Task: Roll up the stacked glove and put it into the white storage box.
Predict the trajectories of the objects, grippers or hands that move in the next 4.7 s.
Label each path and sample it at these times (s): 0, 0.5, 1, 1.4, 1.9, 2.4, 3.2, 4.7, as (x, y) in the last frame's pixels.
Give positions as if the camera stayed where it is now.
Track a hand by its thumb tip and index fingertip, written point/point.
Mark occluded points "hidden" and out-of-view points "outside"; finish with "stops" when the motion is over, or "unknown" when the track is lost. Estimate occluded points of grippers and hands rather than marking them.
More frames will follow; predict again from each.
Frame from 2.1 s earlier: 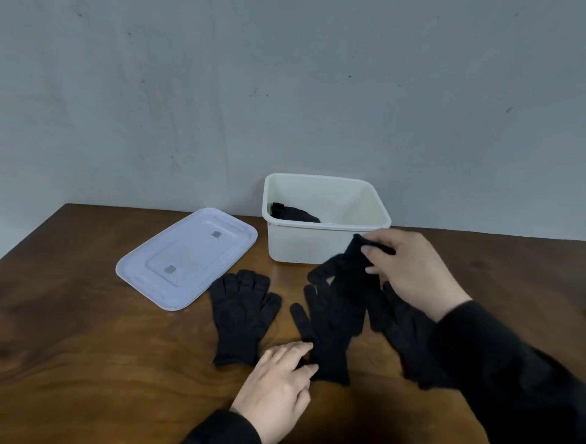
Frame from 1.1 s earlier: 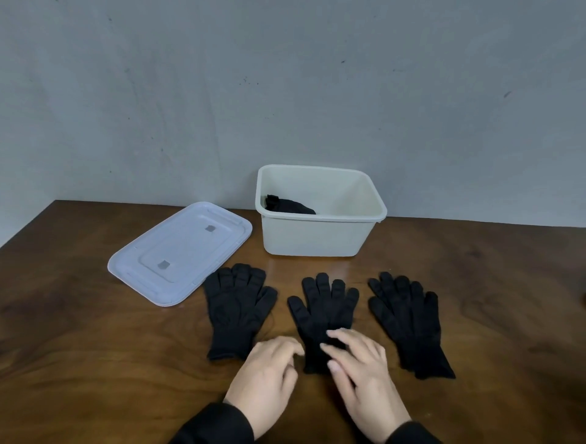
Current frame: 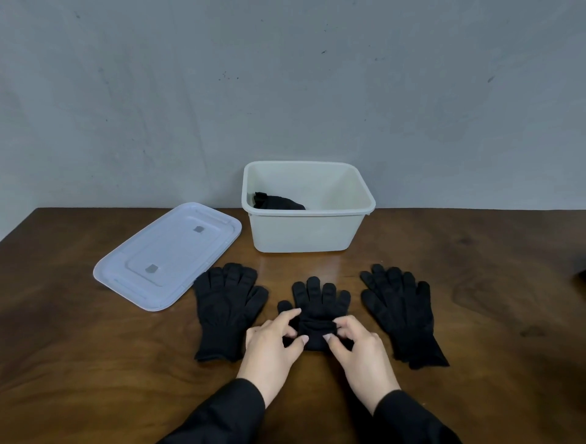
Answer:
black knit glove: (315, 319) (316, 313) (317, 321) (318, 327) (319, 325) (314, 328) (355, 225) (323, 208)
black knit glove: (315, 341) (314, 335) (327, 333) (330, 330) (328, 328) (314, 324) (331, 197) hidden
left hand: (306, 331)/(301, 301) (298, 343)/(311, 332) (311, 350)/(311, 333) (305, 325)/(305, 304) (311, 350)/(311, 328) (309, 315)/(308, 305) (301, 287)/(304, 266) (292, 310)/(293, 304)
right hand: (325, 337)/(328, 328) (328, 341)/(322, 331) (330, 344)/(326, 327) (333, 333)/(337, 312) (327, 352)/(324, 326) (328, 329)/(324, 317) (373, 235)/(360, 215) (389, 307)/(389, 310)

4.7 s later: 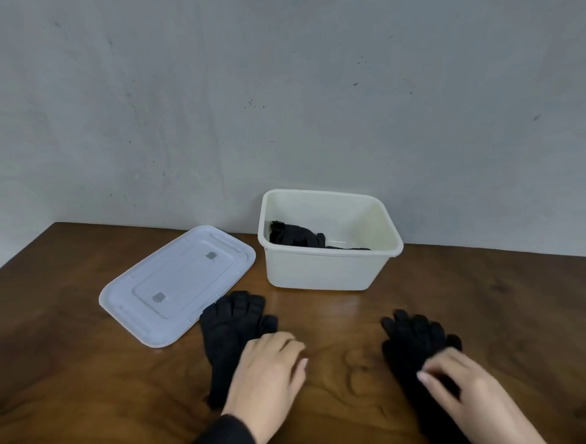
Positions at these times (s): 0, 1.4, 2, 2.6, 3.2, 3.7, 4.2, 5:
black knit glove: (418, 352) (337, 381) outside outside outside outside outside (338, 431)
black knit glove: (232, 334) (236, 338) (349, 348) (334, 360) (336, 367) (332, 375) (335, 377) (330, 374)
left hand: (306, 364)/(306, 354) (220, 381)/(228, 378) (310, 418)/(326, 393) outside/(324, 429) (300, 441)/(325, 412) outside/(322, 413) (324, 403)/(315, 407) (317, 429)/(318, 389)
right hand: (420, 376)/(418, 375) outside/(321, 418) (379, 350)/(359, 345) (350, 416)/(328, 390) outside/(337, 412) outside/(334, 419) (344, 412)/(352, 389) (338, 434)/(337, 392)

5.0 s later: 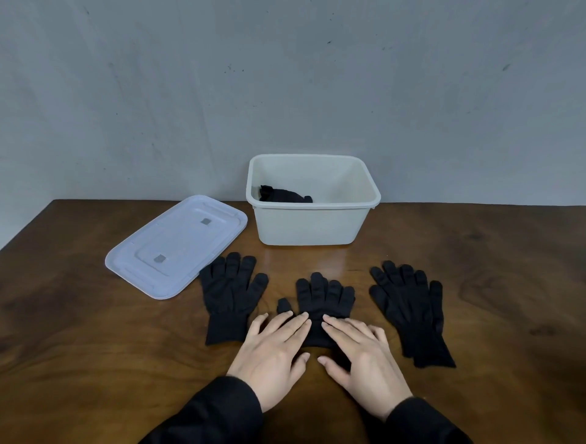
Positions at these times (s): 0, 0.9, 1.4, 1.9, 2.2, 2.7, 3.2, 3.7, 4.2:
black knit glove: (317, 339) (310, 334) (312, 331) (314, 328) (316, 329) (321, 323) (317, 315) (339, 186) (306, 188)
black knit glove: (319, 315) (315, 323) (316, 320) (318, 319) (319, 319) (321, 321) (317, 317) (347, 191) (310, 191)
left hand: (306, 353)/(307, 324) (293, 333)/(286, 336) (307, 349)/(305, 323) (306, 344)/(313, 318) (309, 341)/(313, 318) (313, 319)/(314, 306) (309, 333)/(311, 310) (307, 284)/(304, 263) (307, 292)/(305, 282)
right hand: (323, 355)/(323, 325) (328, 331)/(332, 310) (325, 344)/(323, 317) (327, 342)/(323, 312) (328, 341)/(323, 313) (331, 325)/(329, 311) (321, 343)/(319, 311) (371, 206)/(363, 189) (338, 187)/(332, 185)

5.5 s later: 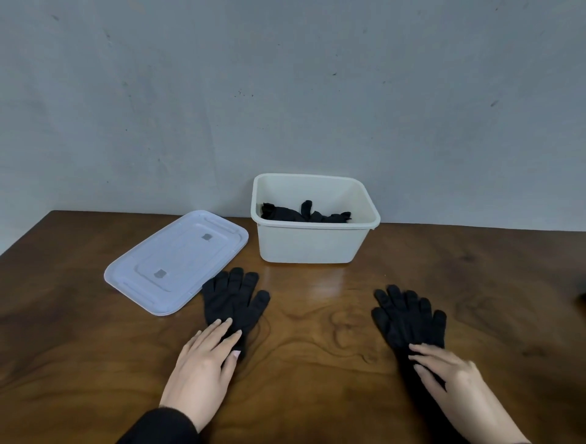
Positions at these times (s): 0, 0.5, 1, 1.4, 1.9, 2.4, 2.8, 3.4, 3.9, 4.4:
black knit glove: (412, 325) (364, 283) (318, 335) (328, 391) (328, 391) (328, 391) (328, 391) (322, 389) (327, 373) (325, 371)
black knit glove: (233, 304) (233, 304) (244, 304) (320, 322) (363, 300) (317, 329) (316, 329) (318, 334) (322, 344) (319, 335)
left hand: (236, 346)/(239, 337) (232, 351)/(240, 336) (240, 324)/(247, 312) (323, 364)/(334, 336) (297, 381)/(306, 359) (302, 391)/(307, 382) (300, 387)/(308, 358) (315, 408)/(312, 355) (315, 366)/(305, 367) (307, 367)/(317, 357)
right hand: (418, 376)/(407, 359) (386, 259)/(376, 256) (300, 384)/(299, 354) (331, 337)/(323, 319) (376, 277)/(366, 286) (315, 395)/(306, 370) (341, 382)/(326, 360) (331, 396)/(320, 363) (336, 365)/(331, 358) (330, 361)/(324, 353)

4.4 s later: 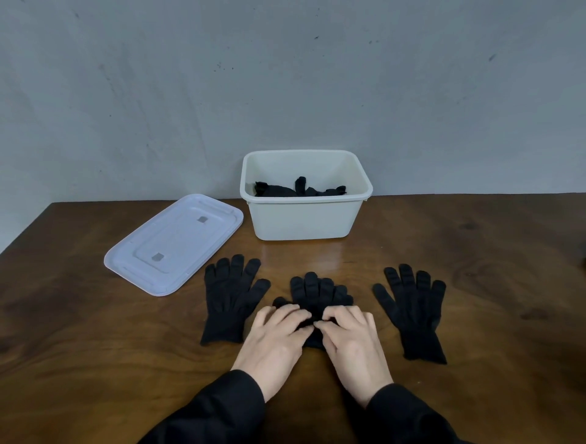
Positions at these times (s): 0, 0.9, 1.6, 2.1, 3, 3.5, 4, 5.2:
black knit glove: (315, 339) (314, 328) (314, 326) (306, 317) (310, 150) (312, 188) hidden hidden
black knit glove: (314, 308) (316, 320) (316, 319) (306, 315) (316, 151) (313, 189) (321, 190) (321, 190)
black knit glove: (232, 298) (232, 298) (232, 298) (232, 298) (232, 298) (232, 298) (232, 298) (305, 272)
left hand: (301, 337)/(311, 327) (304, 318)/(301, 301) (313, 337)/(315, 321) (306, 306)/(307, 294) (251, 280)/(253, 286) (250, 278)/(255, 282) (254, 324)/(250, 314) (270, 314)/(283, 300)
right hand: (324, 331)/(318, 324) (327, 321)/(329, 309) (324, 332)/(319, 317) (313, 338)/(311, 315) (337, 154)/(329, 147) (313, 179)/(316, 182) (407, 362)/(396, 338) (323, 259)/(310, 262)

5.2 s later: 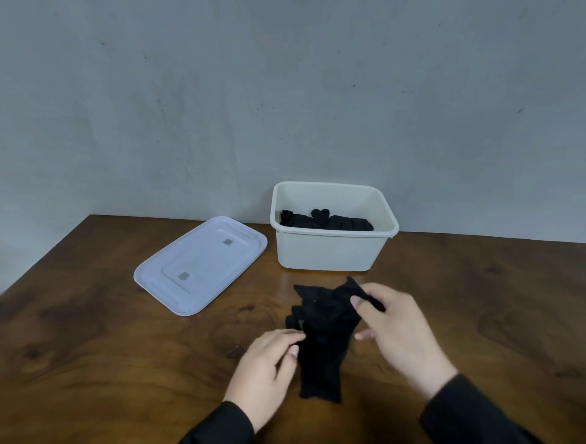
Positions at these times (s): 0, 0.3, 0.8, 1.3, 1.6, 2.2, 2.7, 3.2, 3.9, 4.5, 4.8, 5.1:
black knit glove: (320, 368) (320, 368) (320, 368) (320, 368) (333, 379) (328, 355) (323, 350) (330, 360) (329, 349) (331, 295) (347, 192) (302, 191)
black knit glove: (331, 306) (345, 267) (319, 336) (320, 335) (320, 339) (319, 337) (319, 339) (325, 355) (322, 354) (335, 323) (361, 214) (305, 209)
left hand: (297, 347)/(309, 333) (304, 375)/(305, 353) (310, 387)/(304, 365) (300, 386)/(313, 360) (316, 396)/(315, 355) (304, 357)/(308, 336) (314, 367)/(307, 335) (316, 371)/(318, 355) (304, 358)/(319, 345) (301, 333)/(302, 325) (292, 300)/(293, 297) (290, 299)/(294, 295)
right hand: (354, 296)/(341, 298) (362, 254)/(352, 247) (324, 392)/(311, 370) (331, 393)/(321, 358) (333, 376)/(325, 362) (331, 356)/(327, 347) (325, 366)/(324, 338) (335, 379)/(331, 362) (339, 360)/(326, 349) (359, 335)/(346, 308) (376, 219)/(368, 206) (323, 206)/(318, 197)

